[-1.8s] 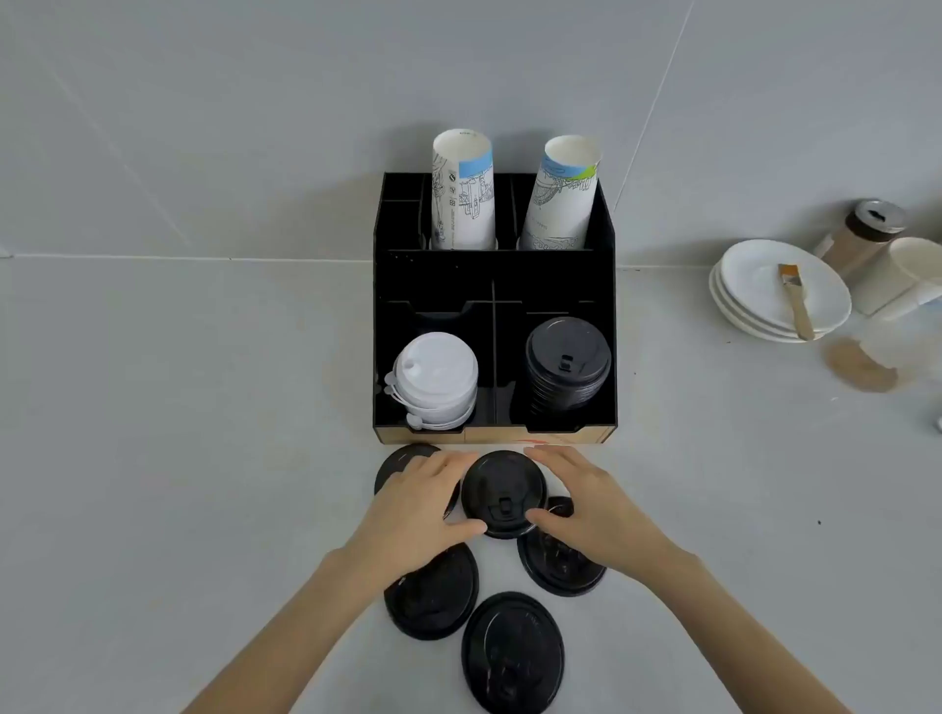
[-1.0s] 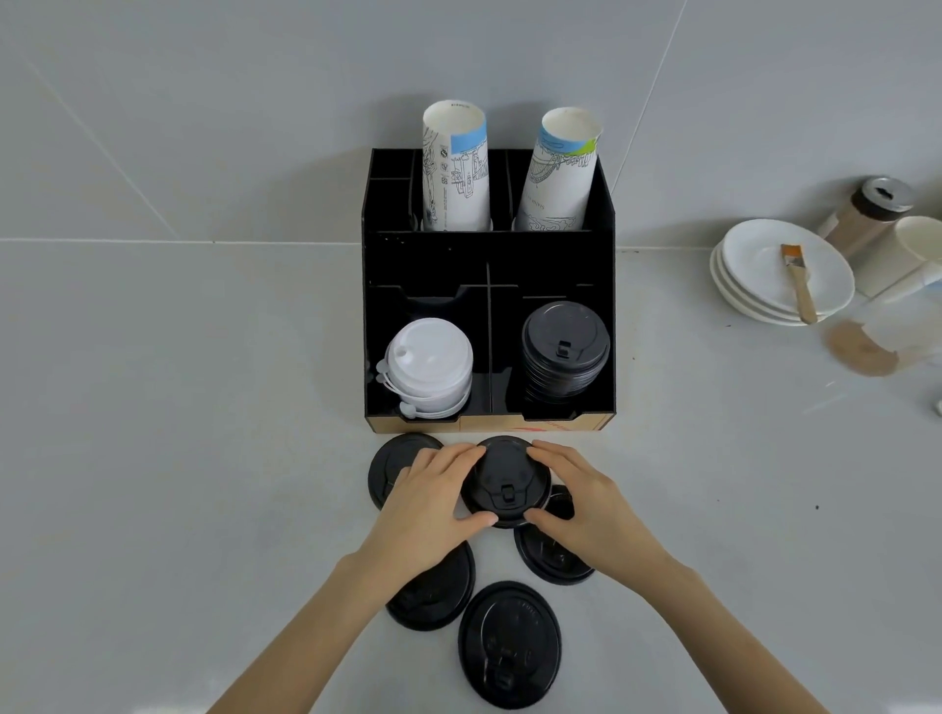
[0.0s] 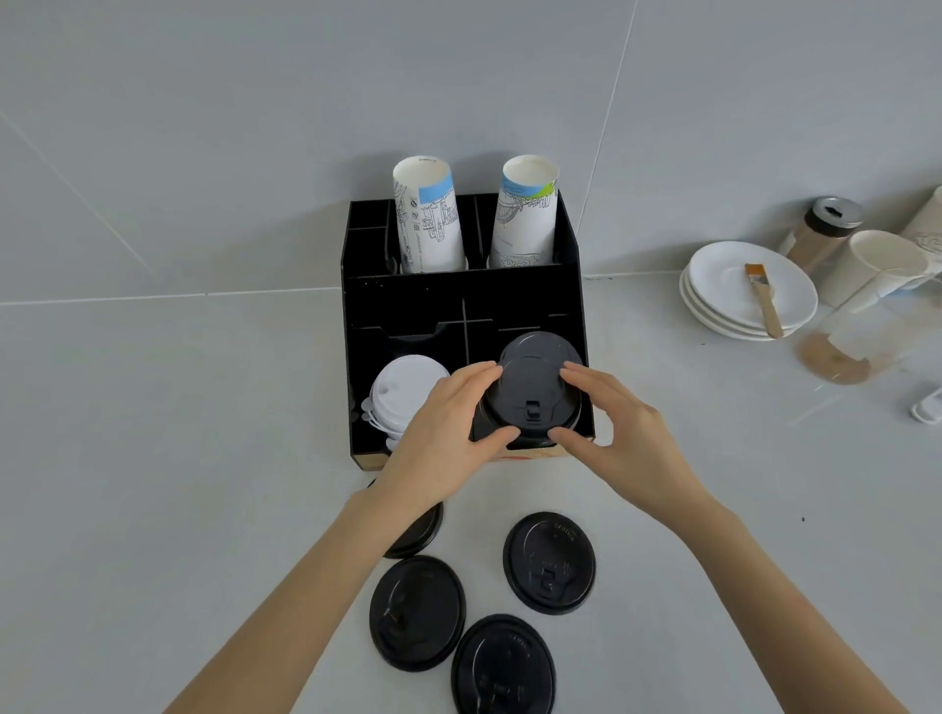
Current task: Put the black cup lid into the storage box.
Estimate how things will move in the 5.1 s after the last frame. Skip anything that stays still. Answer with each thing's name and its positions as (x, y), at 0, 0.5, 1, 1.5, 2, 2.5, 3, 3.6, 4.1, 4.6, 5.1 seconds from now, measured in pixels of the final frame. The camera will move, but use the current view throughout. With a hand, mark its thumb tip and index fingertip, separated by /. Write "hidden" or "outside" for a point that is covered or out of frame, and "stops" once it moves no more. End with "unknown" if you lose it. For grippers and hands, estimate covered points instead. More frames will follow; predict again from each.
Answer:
black cup lid: (533, 395) (541, 356) (543, 363) (543, 365) (543, 365) (543, 365) (543, 365) hidden hidden hidden hidden
black cup lid: (549, 562) (549, 562) (549, 562) (549, 562) (549, 562) (548, 561) (551, 526) (556, 391) (545, 355) (543, 362) (542, 364)
left hand: (517, 422)/(503, 356) (525, 376)/(516, 324) (527, 384)/(518, 332) (530, 424)/(522, 361) (535, 565)/(526, 486) (534, 585)/(530, 508) (541, 553)/(531, 472) (543, 417)/(525, 347) (531, 376)/(515, 322) (533, 381)/(513, 329) (511, 424)/(496, 367)
right hand: (551, 427)/(555, 365) (554, 387)/(567, 336) (554, 395)/(569, 345) (572, 424)/(582, 368) (566, 575)/(576, 500) (557, 597)/(566, 517) (566, 569)/(572, 494) (571, 425)/(576, 362) (559, 381)/(563, 328) (553, 393)/(563, 340) (561, 420)/(571, 360)

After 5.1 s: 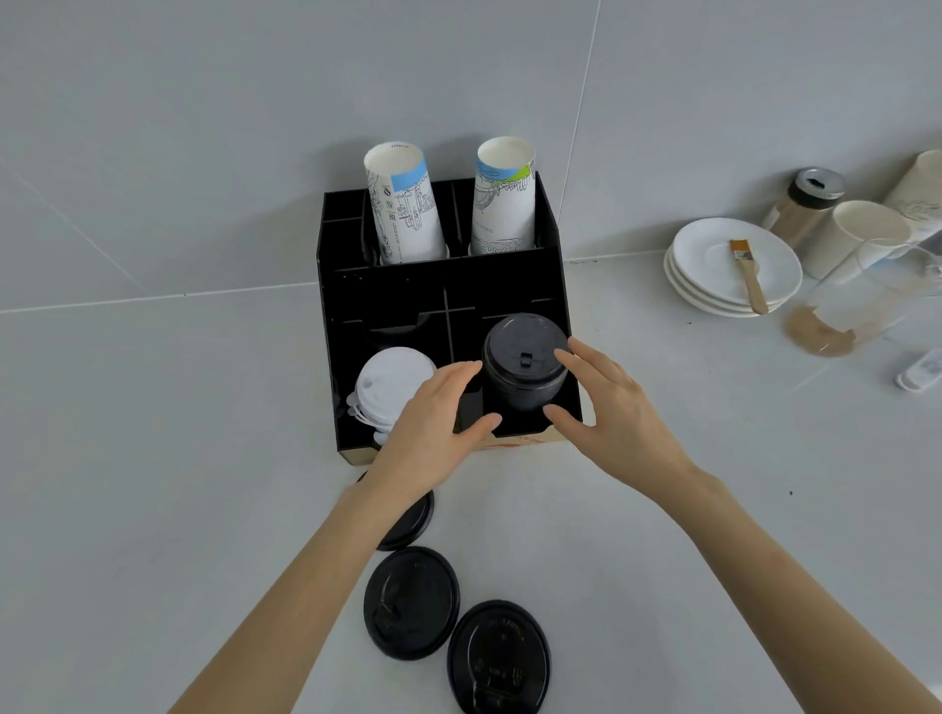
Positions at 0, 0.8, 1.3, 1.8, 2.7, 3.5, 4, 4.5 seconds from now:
black cup lid: (499, 661) (499, 661) (500, 656) (504, 589) (527, 358) (526, 347) stops
left hand: (496, 412)/(479, 355) (485, 671)/(484, 578) (483, 699)/(488, 604) (493, 625)/(487, 538) (517, 381)/(505, 326) (517, 364)/(509, 315) (509, 370)/(496, 317) (398, 467)/(391, 414)
right hand: (545, 405)/(554, 345) (517, 665)/(525, 567) (507, 710)/(514, 606) (518, 632)/(516, 544) (540, 384)/(543, 320) (533, 377)/(546, 323) (531, 383)/(541, 320) (467, 500)/(470, 428)

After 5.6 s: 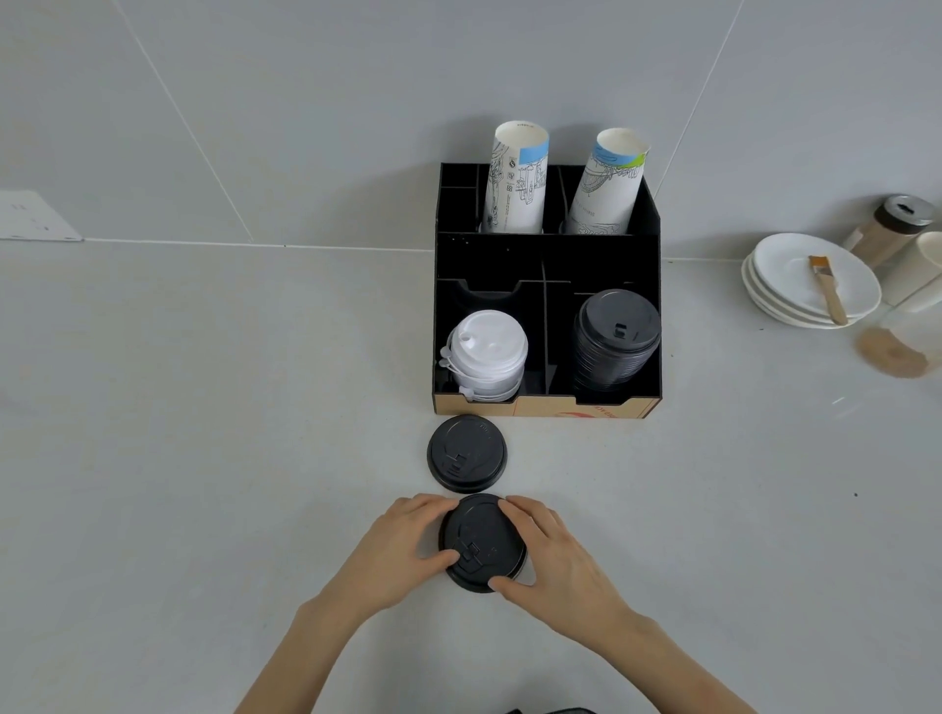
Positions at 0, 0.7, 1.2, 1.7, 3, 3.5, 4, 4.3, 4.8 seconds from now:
black cup lid: (483, 542) (532, 511) (584, 450) (637, 340) (623, 320) stops
left hand: (462, 542)/(465, 488) (506, 534)/(517, 457) (562, 469)/(581, 401) (618, 364)/(622, 303) (603, 334)/(603, 285) (549, 344)/(554, 308) (454, 417)/(465, 384) (439, 457)/(439, 409) (455, 468)/(454, 412)
right hand: (487, 567)/(495, 488) (552, 536)/(538, 456) (612, 469)/(599, 406) (668, 366)/(660, 318) (641, 344)/(641, 307) (594, 367)/(599, 307) (503, 458)/(506, 402) (482, 474)/(490, 416) (479, 475)/(489, 416)

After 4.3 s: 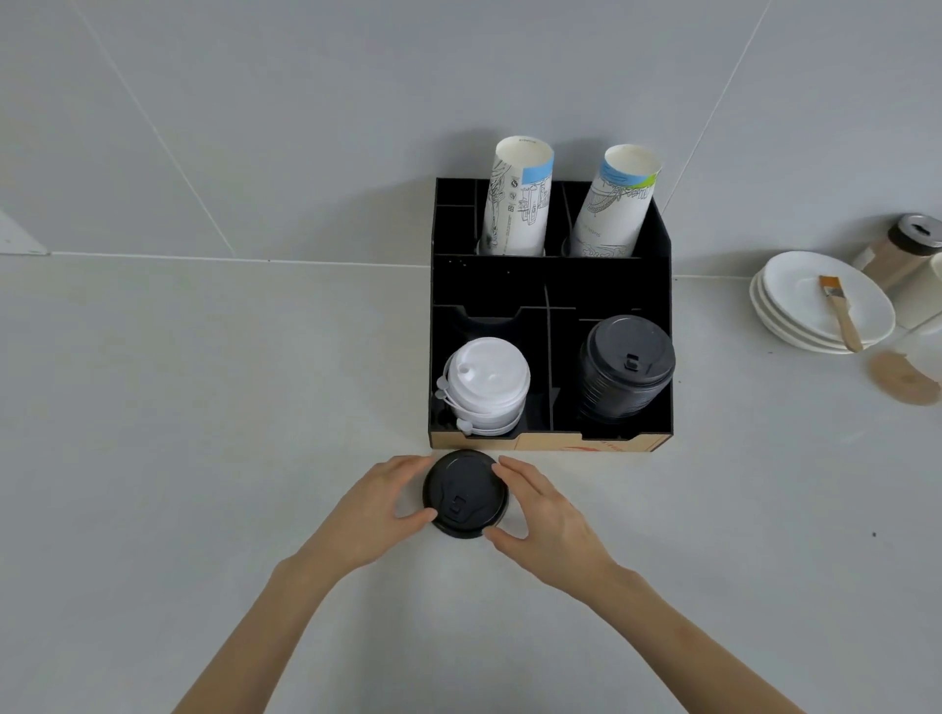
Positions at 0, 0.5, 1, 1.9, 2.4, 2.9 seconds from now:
black cup lid: (465, 493) (468, 493) (518, 497) (644, 357) (635, 345) (636, 348)
left hand: (436, 501)/(437, 446) (454, 512)/(452, 448) (498, 521)/(497, 454) (623, 375)/(616, 320) stops
right hand: (483, 520)/(491, 455) (480, 520)/(490, 453) (538, 526)/(536, 452) (668, 383)/(665, 324) (657, 367)/(651, 320) (659, 377)/(655, 328)

